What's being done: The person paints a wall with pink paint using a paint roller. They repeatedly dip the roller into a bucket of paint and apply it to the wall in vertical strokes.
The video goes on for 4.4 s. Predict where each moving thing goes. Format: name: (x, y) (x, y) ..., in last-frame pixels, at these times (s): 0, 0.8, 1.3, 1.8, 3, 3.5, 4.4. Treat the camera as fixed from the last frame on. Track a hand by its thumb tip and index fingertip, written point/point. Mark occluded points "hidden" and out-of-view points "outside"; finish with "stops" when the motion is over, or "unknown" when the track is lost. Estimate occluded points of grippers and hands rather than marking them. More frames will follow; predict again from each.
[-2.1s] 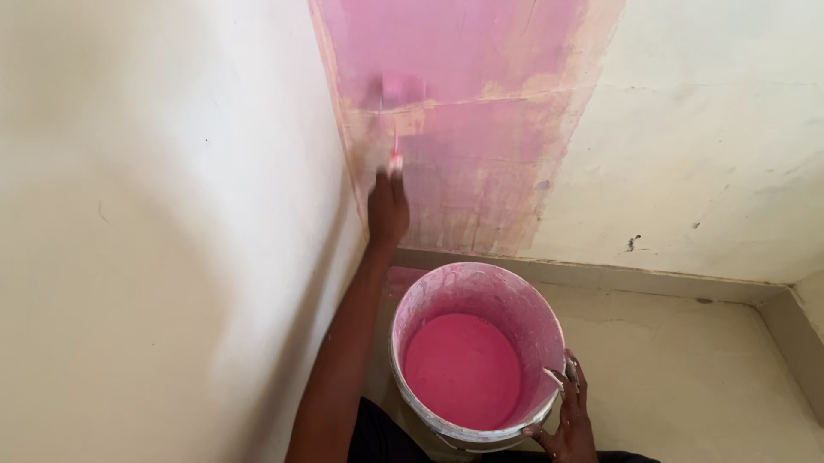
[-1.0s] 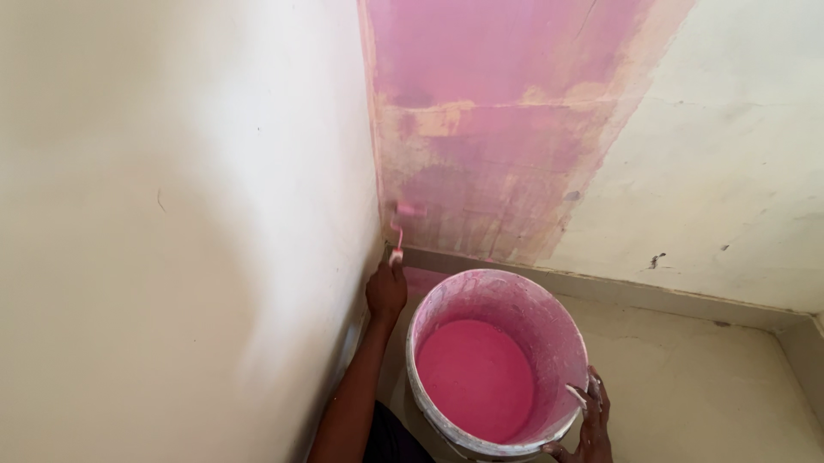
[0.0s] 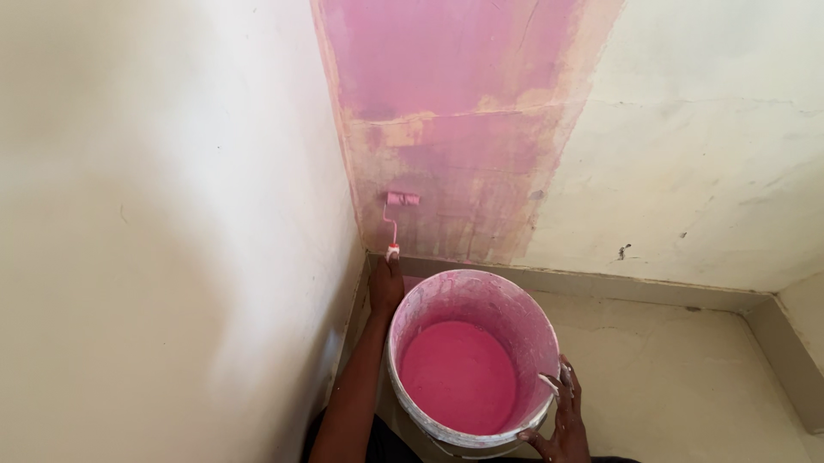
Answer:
small paint roller with red and white handle: (393, 223) (389, 95) (397, 197) (443, 2) (494, 9) (469, 163) outside
left hand: (395, 248)/(393, 261) (392, 148)/(389, 155) (397, 227)/(393, 235) (444, 69)/(435, 87) (488, 72)/(471, 86) (473, 202)/(464, 213) (544, 17)/(529, 38)
right hand: (515, 432)/(544, 371) (518, 435)/(548, 374) (522, 425)/(551, 366) (527, 425)/(554, 365) (588, 420)/(584, 383) (613, 397)/(574, 349) (577, 412)/(567, 395)

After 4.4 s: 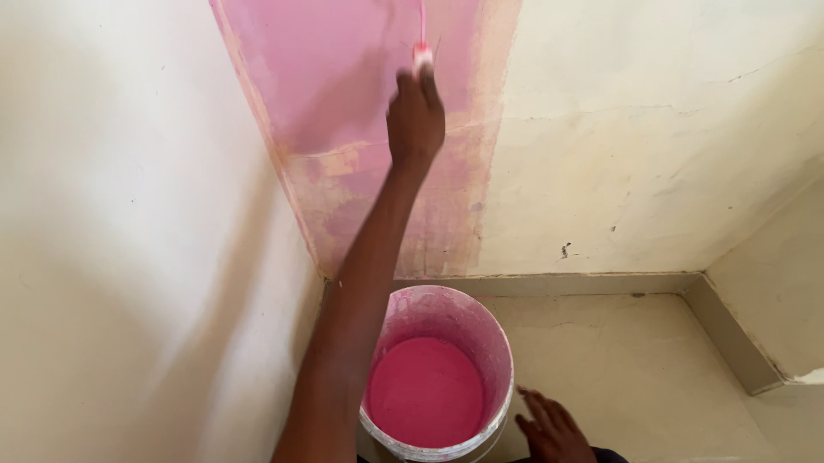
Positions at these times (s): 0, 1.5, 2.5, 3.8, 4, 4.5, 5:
small paint roller with red and white handle: (422, 19) (471, 118) hidden hidden (500, 81) (473, 197) (493, 85)
left hand: (428, 72)/(421, 89) (477, 165)/(470, 170) outside outside/(501, 6) (503, 131)/(485, 132) (477, 228)/(471, 246) (492, 137)/(479, 148)
right hand: (528, 426)/(518, 411) (545, 405)/(540, 381) (553, 397)/(549, 372) (555, 389)/(553, 367) (556, 392)/(554, 371) stops

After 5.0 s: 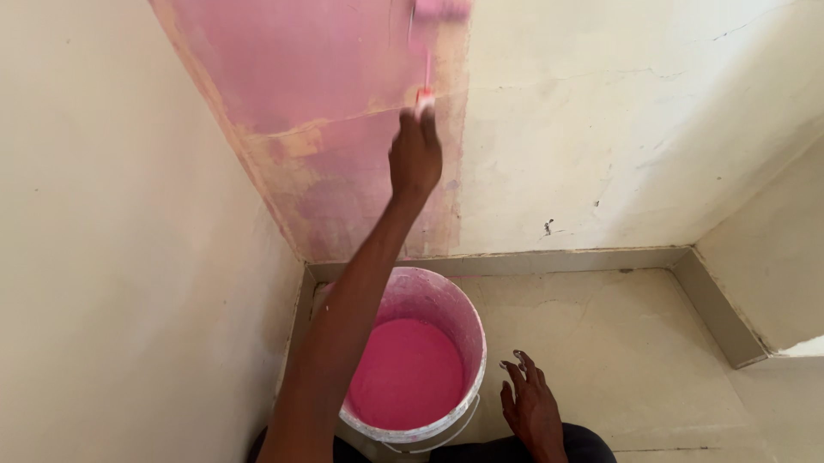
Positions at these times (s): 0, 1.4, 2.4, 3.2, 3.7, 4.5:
small paint roller with red and white handle: (427, 55) (300, 101) (351, 67) (346, 332) (329, 337) (363, 325)
left hand: (429, 115)/(420, 127) (254, 290)/(265, 287) (289, 294)/(305, 288) (279, 289)/(289, 284) stops
right hand: (506, 387)/(506, 364) (332, 165)/(345, 137) (357, 130)/(381, 116) (364, 346)/(364, 343) (350, 349)/(362, 343) (390, 357)/(395, 327)

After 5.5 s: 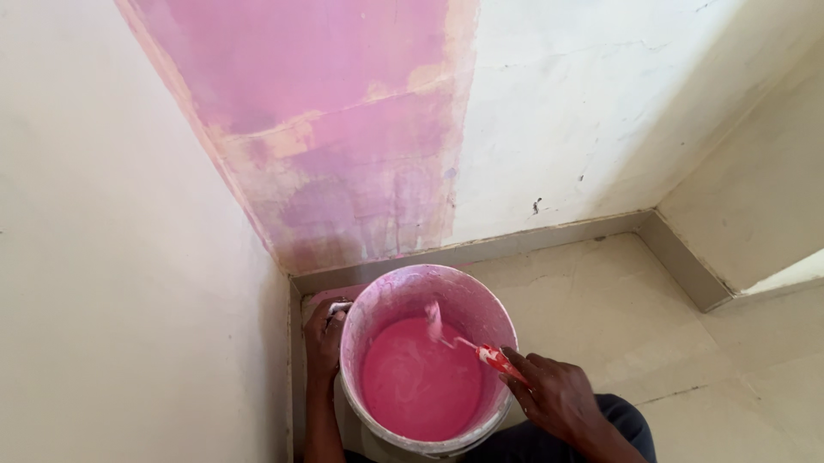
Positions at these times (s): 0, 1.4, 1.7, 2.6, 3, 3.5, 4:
small paint roller with red and white handle: (458, 340) hidden (450, 67) outside (463, 172) (458, 223) (453, 194)
right hand: (506, 375)/(504, 345) outside (458, 146)/(467, 140) outside (479, 225)/(488, 226) (486, 255)/(495, 249) (493, 216)/(499, 197)

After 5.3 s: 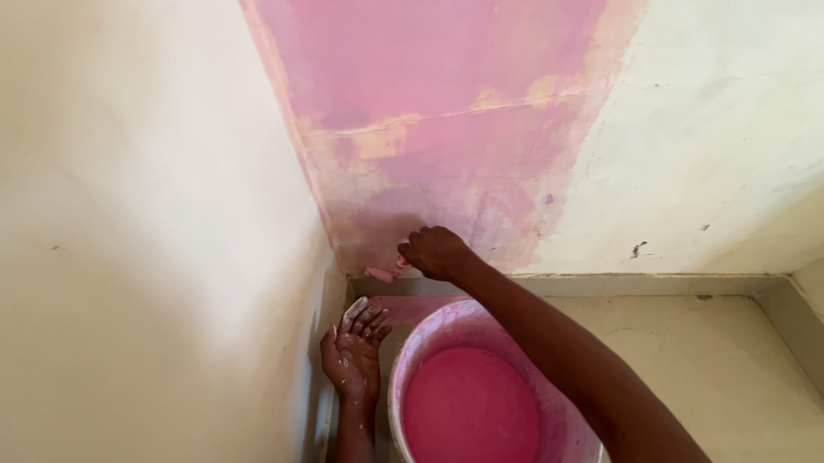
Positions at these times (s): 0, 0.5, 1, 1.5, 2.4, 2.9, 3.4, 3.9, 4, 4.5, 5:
small paint roller with red and white handle: (393, 270) (424, 156) (364, 242) (416, 95) (478, 180) (521, 131) (561, 21) (583, 81) outside outside (563, 219)
left hand: (329, 324)/(363, 300) (326, 336)/(354, 320) (322, 338)/(351, 322) (322, 343)/(349, 327) (324, 340)/(349, 322) (324, 334)/(352, 318) stops
right hand: (417, 259)/(416, 252) (469, 142)/(466, 127) (387, 228)/(376, 212) (470, 75)/(465, 42) (540, 212)/(569, 193) (531, 202)/(556, 195) (563, 125)/(601, 117) (562, 167)/(589, 167) (595, 77)/(620, 82) (629, 16)/outside (562, 275)/(580, 288)

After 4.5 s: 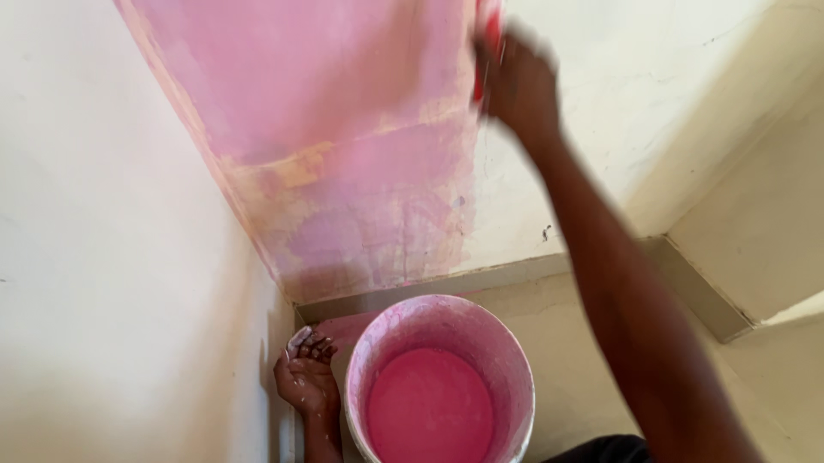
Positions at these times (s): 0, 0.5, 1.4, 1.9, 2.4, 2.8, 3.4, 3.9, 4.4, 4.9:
small paint roller with red and white handle: (487, 23) (469, 216) (474, 277) (467, 262) (464, 96) (451, 172) (451, 38) (433, 197) (466, 35) hidden
left hand: (279, 351)/(303, 332) (281, 353)/(305, 330) (286, 345)/(309, 324) (284, 346)/(307, 326) (283, 348)/(307, 329) (280, 352)/(303, 331) (345, 336)/(354, 321) (358, 343)/(363, 323) stops
right hand: (475, 61)/(492, 46) (475, 261)/(492, 270) (482, 320)/(494, 322) (485, 302)/(497, 301) (465, 165)/(484, 162) (448, 230)/(464, 231) (447, 114)/(469, 122) (435, 244)/(453, 250) (456, 77)/(477, 76) unknown

